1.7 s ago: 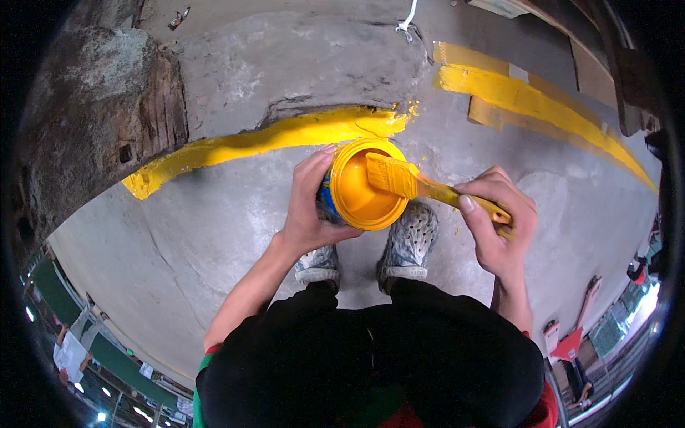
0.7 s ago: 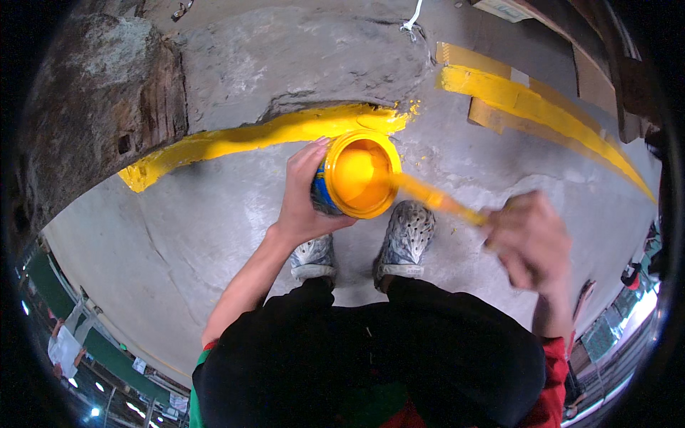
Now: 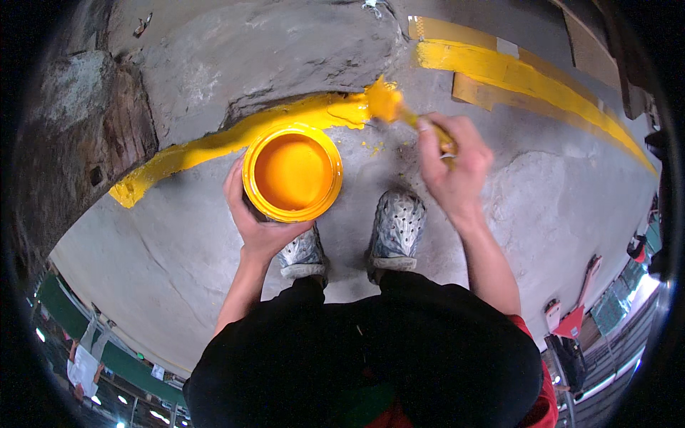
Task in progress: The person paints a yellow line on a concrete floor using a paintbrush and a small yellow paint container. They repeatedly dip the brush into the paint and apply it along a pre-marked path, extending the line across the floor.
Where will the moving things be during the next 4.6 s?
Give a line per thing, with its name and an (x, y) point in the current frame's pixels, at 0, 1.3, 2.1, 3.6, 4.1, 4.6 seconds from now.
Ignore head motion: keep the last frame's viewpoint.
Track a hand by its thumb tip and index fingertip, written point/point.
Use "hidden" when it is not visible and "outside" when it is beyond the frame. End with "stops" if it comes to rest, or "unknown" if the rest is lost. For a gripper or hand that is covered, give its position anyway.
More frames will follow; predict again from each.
small yellow paint can: (292, 173) (299, 175) (305, 179) stops
yellow paintbrush: (407, 116) (429, 82) (441, 93) (428, 87) (420, 90) (418, 84)
left hand: (314, 209)/(243, 164) (320, 211)/(253, 162) (322, 213)/(257, 164) stops
right hand: (425, 124)/(427, 116) (441, 76)/(445, 71) (465, 86)/(465, 89) (454, 85)/(459, 94) (441, 89)/(449, 82) (434, 77)/(443, 78)

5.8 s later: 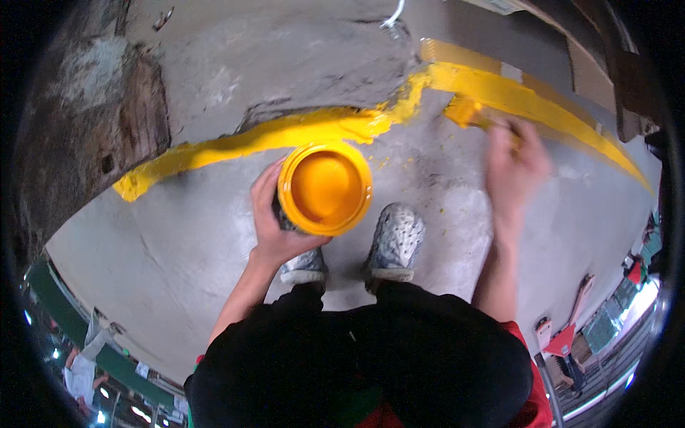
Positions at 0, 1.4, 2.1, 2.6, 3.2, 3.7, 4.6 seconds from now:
small yellow paint can: (324, 188) (350, 187) (350, 184) (325, 174) (323, 180) stops
yellow paintbrush: (481, 119) (399, 217) (408, 188) (435, 124) (443, 117) (467, 94) (442, 82)
left hand: (333, 224)/(280, 171) (348, 225)/(320, 163) (349, 223)/(317, 162) (335, 209)/(286, 156) (333, 214)/(282, 160) stops
right hand: (489, 116)/(496, 110) (444, 270)/(425, 255) (441, 200)/(440, 186) (463, 130)/(459, 132) (467, 125)/(468, 122) (481, 104)/(485, 97) (448, 79)/(455, 76)

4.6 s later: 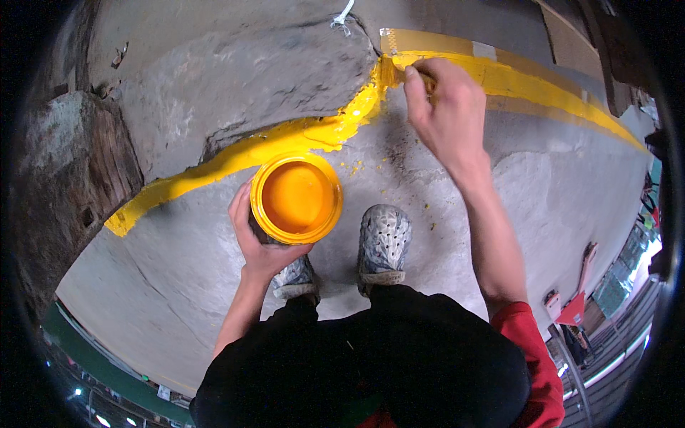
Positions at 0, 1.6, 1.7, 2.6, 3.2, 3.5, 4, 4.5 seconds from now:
small yellow paint can: (295, 199) (293, 200) (292, 200) (272, 200) (232, 204) (226, 206) (219, 203) (222, 201)
yellow paintbrush: (405, 75) (383, 120) (375, 130) (338, 154) (344, 163) (348, 151) (338, 148) (337, 158)
left hand: (312, 231)/(251, 188) (311, 232)/(245, 191) (311, 232)/(245, 190) (296, 232)/(221, 196) (268, 234)/(187, 210) (263, 235)/(180, 215) stops
right hand: (410, 71)/(418, 66) (402, 115)/(405, 107) (394, 122)/(397, 114) (351, 167)/(350, 156) (380, 184)/(376, 173) (377, 177)/(362, 166) (371, 162)/(353, 151) (376, 164)/(356, 158)

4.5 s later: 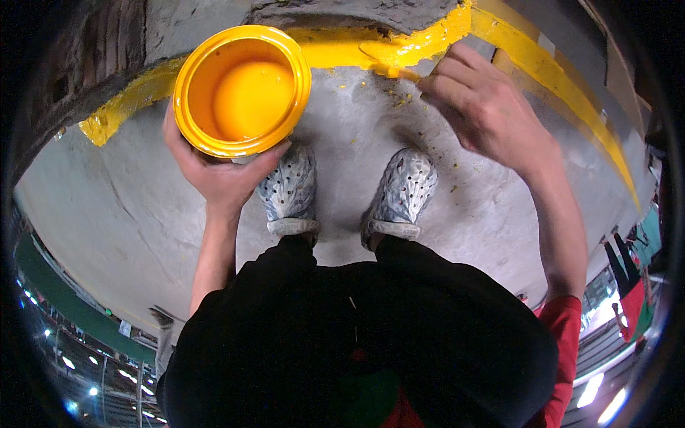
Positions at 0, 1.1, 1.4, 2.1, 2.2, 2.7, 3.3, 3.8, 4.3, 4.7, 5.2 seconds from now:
yellow paintbrush: (408, 75) (409, 90) (443, 89) (420, 99) (448, 72) (482, 69) (478, 69) (462, 72) (498, 55) (494, 59) (480, 66)
right hand: (449, 95)/(433, 80) (452, 131)/(437, 105) (473, 135)/(460, 110) (454, 141)/(442, 118) (474, 118)/(469, 98) (495, 98)/(498, 86) (489, 94)/(494, 84) (486, 85)/(488, 73) (492, 79)/(495, 70) (489, 84)/(493, 75) (493, 85)/(495, 78)

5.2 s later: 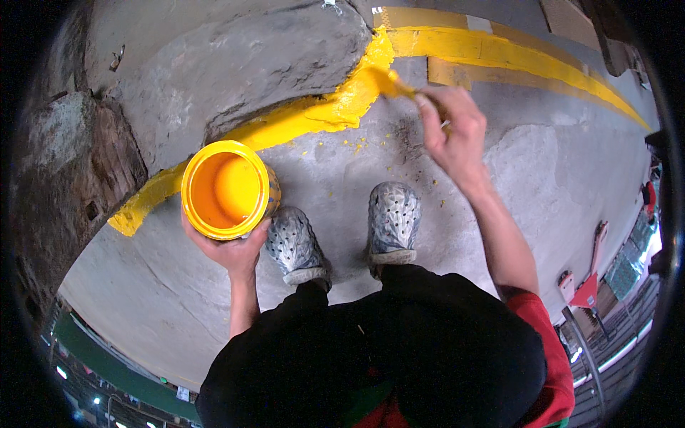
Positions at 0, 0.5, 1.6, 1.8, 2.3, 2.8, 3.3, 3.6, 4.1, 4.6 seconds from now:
small yellow paint can: (229, 190) (230, 188) (228, 192) (226, 192) (229, 189) (228, 189) (225, 190) (181, 221) (186, 298) (190, 292)
yellow paintbrush: (405, 90) (372, 117) (396, 97) (429, 68) (413, 93) (393, 121) (376, 134) (300, 164) (225, 191) (254, 163)
left hand: (263, 219)/(185, 201) (264, 217)/(185, 199) (260, 221)/(183, 203) (260, 220)/(182, 203) (263, 218)/(184, 200) (262, 218)/(183, 200) (258, 218)/(180, 204) (209, 240)/(153, 247) (207, 307)/(172, 316) (216, 298)/(183, 307)
right hand: (423, 101)/(423, 94) (392, 127)/(391, 116) (419, 105)/(419, 97) (437, 86)/(436, 77) (424, 109)/(427, 103) (405, 124)/(408, 118) (388, 139)/(391, 133) (347, 192)/(313, 175) (265, 201)/(236, 199) (303, 174)/(263, 171)

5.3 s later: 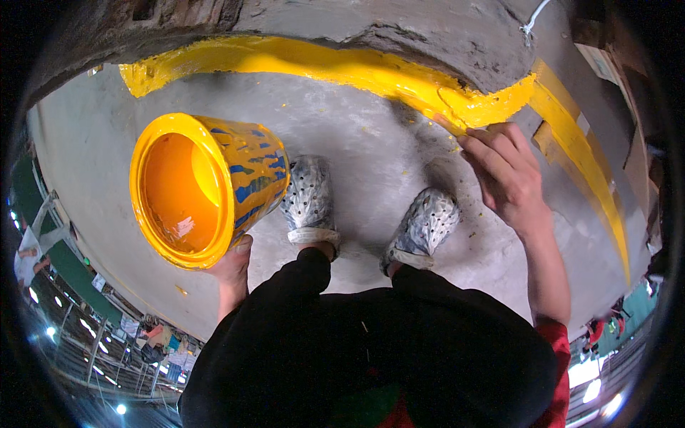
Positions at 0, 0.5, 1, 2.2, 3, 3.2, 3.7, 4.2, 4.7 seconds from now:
small yellow paint can: (205, 188) (267, 153) (281, 145) (268, 141) (263, 138) (261, 136) (246, 161) (261, 164) (281, 162)
yellow paintbrush: (447, 125) (478, 137) (472, 144) (504, 148) (523, 137) (505, 154) (485, 135) (470, 155) (492, 157)
left hand: (249, 223)/(191, 204) (298, 183)/(257, 155) (302, 180)/(265, 151) (300, 189)/(262, 164) (294, 185)/(246, 158) (293, 182)/(241, 155) (297, 184)/(226, 153) (298, 179)/(221, 142) (306, 178)/(221, 135)
right hand: (475, 170)/(461, 135) (498, 185)/(493, 153) (485, 185)/(479, 160) (528, 183)/(527, 168) (530, 172)/(534, 160) (519, 185)/(524, 174) (514, 174)/(513, 159) (501, 190)/(500, 171) (536, 203)/(530, 181)

